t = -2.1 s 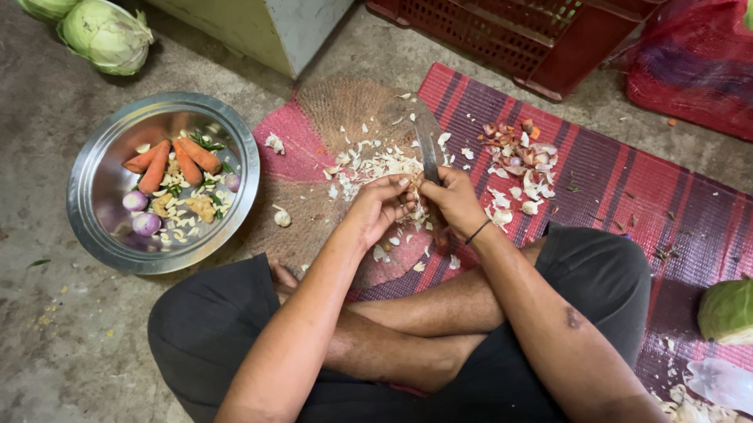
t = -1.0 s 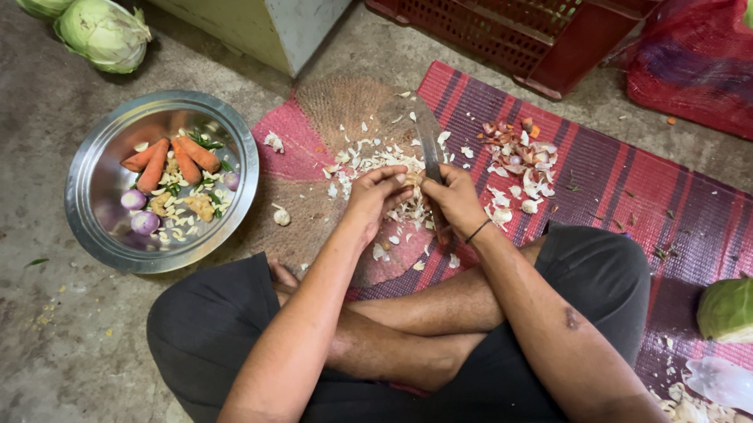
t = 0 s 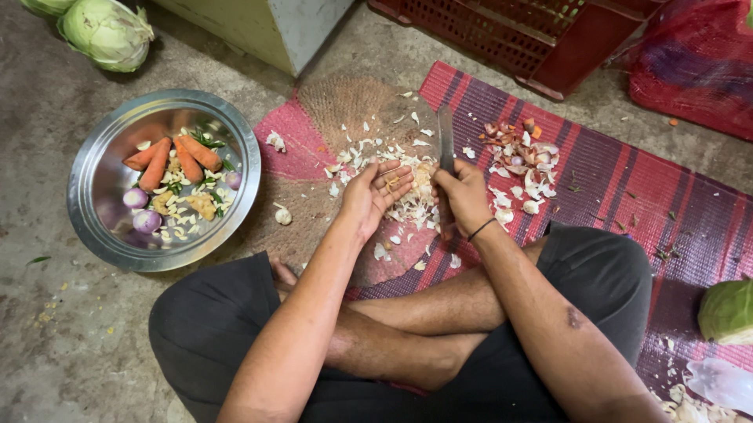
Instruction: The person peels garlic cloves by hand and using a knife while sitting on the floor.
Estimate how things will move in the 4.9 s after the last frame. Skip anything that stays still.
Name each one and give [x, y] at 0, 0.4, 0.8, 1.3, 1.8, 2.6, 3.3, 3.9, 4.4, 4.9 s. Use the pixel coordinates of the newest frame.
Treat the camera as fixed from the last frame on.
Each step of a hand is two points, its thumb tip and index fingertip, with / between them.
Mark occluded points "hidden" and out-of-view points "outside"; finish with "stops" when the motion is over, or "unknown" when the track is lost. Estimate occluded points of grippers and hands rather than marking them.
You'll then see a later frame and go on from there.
kitchen knife: [447, 165] [445, 165] [455, 168] [451, 169] [422, 175] [439, 166] [424, 169] [418, 174] [414, 172] [416, 167]
left hand: [370, 159]/[397, 164] [384, 155]/[403, 179] [388, 184]/[393, 172] [389, 202]/[390, 195] [360, 181]/[356, 164] [396, 179]/[392, 164] [396, 173]/[397, 161] [401, 179]/[404, 170] stops
right hand: [435, 171]/[434, 176] [434, 168]/[433, 181] [434, 174]/[441, 178] [435, 178]/[440, 184] [415, 182]/[422, 175] [422, 172]/[423, 178] [414, 171]/[419, 192] [407, 177]/[421, 192] [404, 176]/[422, 202] [414, 167]/[429, 199]

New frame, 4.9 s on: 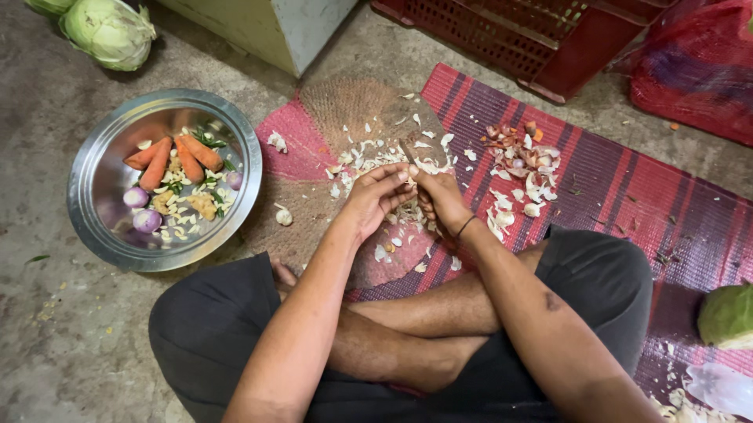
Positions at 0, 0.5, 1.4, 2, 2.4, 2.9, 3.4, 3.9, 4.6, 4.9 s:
kitchen knife: [416, 168] [426, 166] [425, 169] [423, 170] [428, 169] [429, 169] [432, 176] [430, 171] stops
pale garlic clove: [408, 173] [386, 172] [406, 179] [404, 185] [407, 179] [411, 178] [411, 180] [408, 183] [400, 175] [412, 174]
left hand: [402, 175]/[408, 167] [379, 166]/[379, 155] [393, 176]/[400, 170] [395, 176]/[402, 179] [386, 173]/[396, 167] [400, 177]/[405, 174] [408, 180]/[411, 171] [405, 181]/[406, 176] [395, 173]/[402, 170] [401, 174]/[406, 173]
right hand: [414, 169]/[429, 200] [414, 171]/[425, 193] [411, 183]/[408, 179] [413, 186]/[413, 186] [418, 182]/[415, 180] [417, 178]/[416, 178] [423, 179]/[421, 184] [420, 183]/[416, 185] [424, 172]/[424, 177] [419, 174]/[420, 179]

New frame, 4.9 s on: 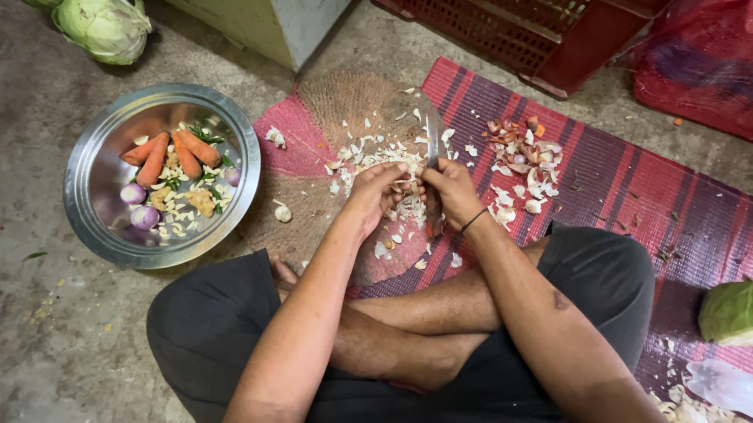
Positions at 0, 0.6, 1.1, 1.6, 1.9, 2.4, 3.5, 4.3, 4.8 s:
kitchen knife: [433, 165] [441, 158] [445, 160] [414, 176] [426, 165] [432, 164] [430, 165] [419, 165] [419, 162]
pale garlic clove: [412, 169] [393, 186] [392, 184] [396, 185] [410, 174] [406, 172] [411, 173] [402, 169] [411, 167]
left hand: [401, 170]/[405, 169] [386, 160]/[402, 169] [371, 153]/[395, 164] [379, 151]/[400, 162] [391, 163]/[406, 167] [394, 169]/[399, 167] [405, 177]/[411, 166] [392, 164]/[397, 163] [401, 164]/[405, 171]
right hand: [418, 169]/[419, 175] [426, 170]/[428, 162] [431, 166]/[433, 164] [406, 192]/[411, 190] [418, 178]/[414, 178] [418, 172]/[415, 173] [418, 173]/[417, 176] [409, 172]/[408, 181] [418, 166]/[416, 185]

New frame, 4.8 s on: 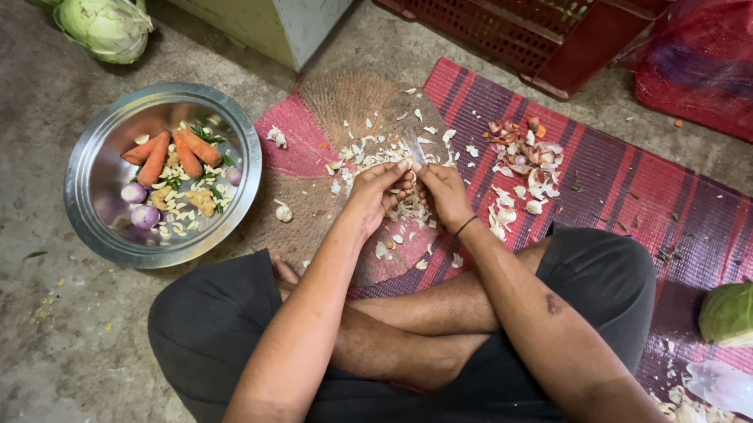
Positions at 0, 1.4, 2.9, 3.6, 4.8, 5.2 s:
kitchen knife: [420, 162] [421, 165] [427, 166] [426, 166] [447, 161] [428, 166]
pale garlic clove: [412, 167] [413, 170] [412, 173] [412, 175] [390, 188] [386, 183]
left hand: [403, 164]/[406, 171] [403, 170]/[407, 164] [401, 172]/[405, 168] [401, 175]/[407, 170] [386, 168]/[400, 165] [360, 146]/[393, 156]
right hand: [419, 166]/[417, 185] [417, 169]/[419, 191] [419, 177]/[416, 177] [416, 178]/[415, 177] [423, 166]/[432, 170] [411, 177]/[413, 170]

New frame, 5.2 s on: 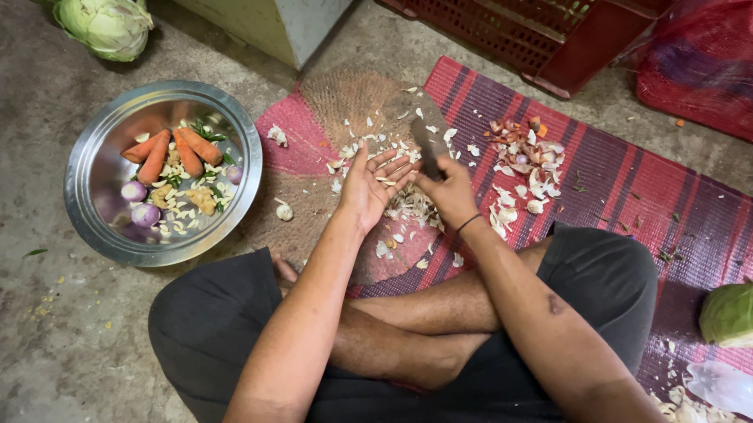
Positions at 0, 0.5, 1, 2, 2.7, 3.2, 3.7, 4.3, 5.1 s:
kitchen knife: [429, 165] [415, 177] [429, 161] [417, 163] [418, 163] [417, 163] [419, 161] [422, 162] [428, 164]
pale garlic clove: [387, 181] [391, 181] [410, 168] [408, 169] [411, 169] [409, 169] [411, 168] [401, 165] [409, 169]
left hand: [360, 144]/[394, 154] [362, 140]/[402, 157] [402, 168]/[407, 166] [397, 168]/[400, 162] [399, 169]/[403, 161] [400, 169]/[405, 162] [400, 168]/[406, 165] [393, 166]/[397, 158] [398, 171]/[402, 162]
right hand: [411, 176]/[414, 169] [403, 188]/[409, 186] [415, 170]/[416, 170] [413, 168]/[413, 184] [419, 165]/[414, 185] [415, 167]/[412, 187] [420, 164]/[423, 190] [420, 163]/[423, 187] [416, 174]/[415, 176]

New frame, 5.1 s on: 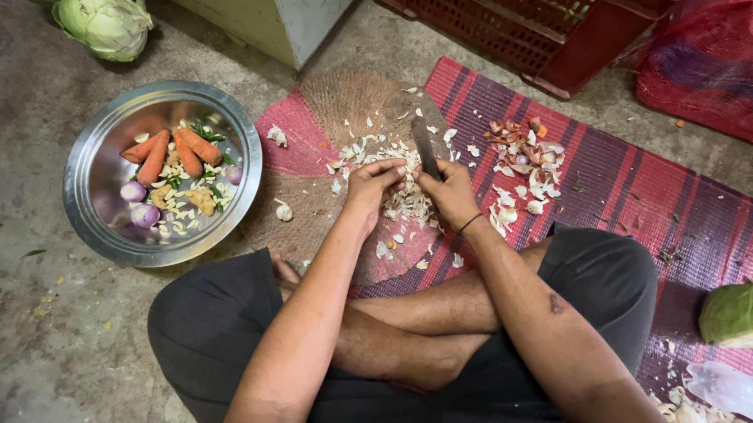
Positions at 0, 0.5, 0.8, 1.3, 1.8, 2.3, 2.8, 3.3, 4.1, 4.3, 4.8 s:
kitchen knife: [428, 165] [426, 165] [424, 165] [425, 167] [426, 165] [427, 166] [446, 161] [453, 162] [426, 185] [430, 183] [437, 175]
pale garlic clove: [409, 169] [412, 174] [411, 175] [410, 175] [412, 175] [413, 176] [385, 187] [351, 176] hidden hidden hidden
brownish garlic clove: [391, 244] [391, 244] [391, 244] [391, 244] [391, 244] [391, 244] [391, 244] [391, 244] [391, 244] [389, 225] [386, 174]
left hand: [399, 171]/[402, 162] [400, 175]/[407, 167] [398, 174]/[406, 168] [401, 176]/[407, 171] [405, 172]/[410, 169] [404, 173]/[410, 170] [384, 156]/[402, 166] [336, 146]/[357, 153] [365, 210]/[360, 197] [397, 242]/[404, 233] [380, 178]/[390, 167]
right hand: [416, 175]/[416, 176] [417, 178]/[415, 180] [415, 180]/[412, 180] [412, 179]/[415, 185] [416, 178]/[417, 182] [416, 174]/[418, 181] [430, 166]/[431, 162] [431, 168]/[440, 170] [415, 194]/[422, 201] [418, 190]/[424, 200] [425, 180]/[429, 189]

